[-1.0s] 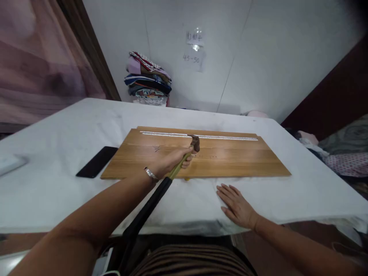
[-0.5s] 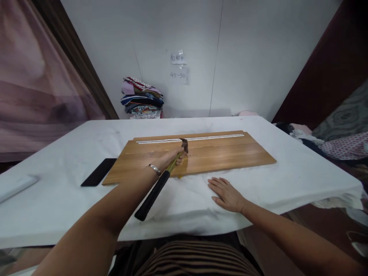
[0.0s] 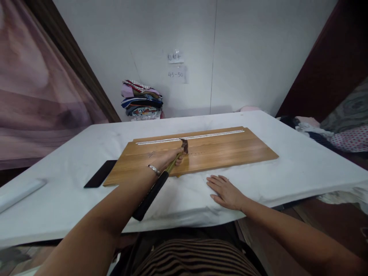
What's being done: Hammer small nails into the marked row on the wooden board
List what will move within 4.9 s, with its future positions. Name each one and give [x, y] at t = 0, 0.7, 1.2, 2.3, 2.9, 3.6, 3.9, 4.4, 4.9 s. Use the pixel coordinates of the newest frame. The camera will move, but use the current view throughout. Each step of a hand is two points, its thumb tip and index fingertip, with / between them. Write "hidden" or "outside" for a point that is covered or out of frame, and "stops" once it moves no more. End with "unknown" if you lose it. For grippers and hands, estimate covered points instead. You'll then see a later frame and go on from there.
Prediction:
claw hammer with yellow and black handle: [165, 175] [164, 176] [164, 175] [162, 177] [162, 177] [162, 176] [162, 177] [174, 170] [205, 173]
left hand: [183, 149]/[184, 154] [182, 149]/[183, 154] [182, 149]/[183, 154] [181, 149]/[182, 153] [181, 148]/[182, 153] [181, 149]/[183, 153] [181, 149]/[183, 153] [180, 139]/[181, 142] [185, 159]/[186, 165]
right hand: [213, 196]/[206, 184] [213, 196]/[206, 184] [213, 197]/[207, 184] [213, 196]/[207, 184] [213, 196]/[207, 184] [212, 197]/[207, 184] [213, 197]/[206, 184] [206, 179]/[202, 175] [195, 161]/[197, 160]

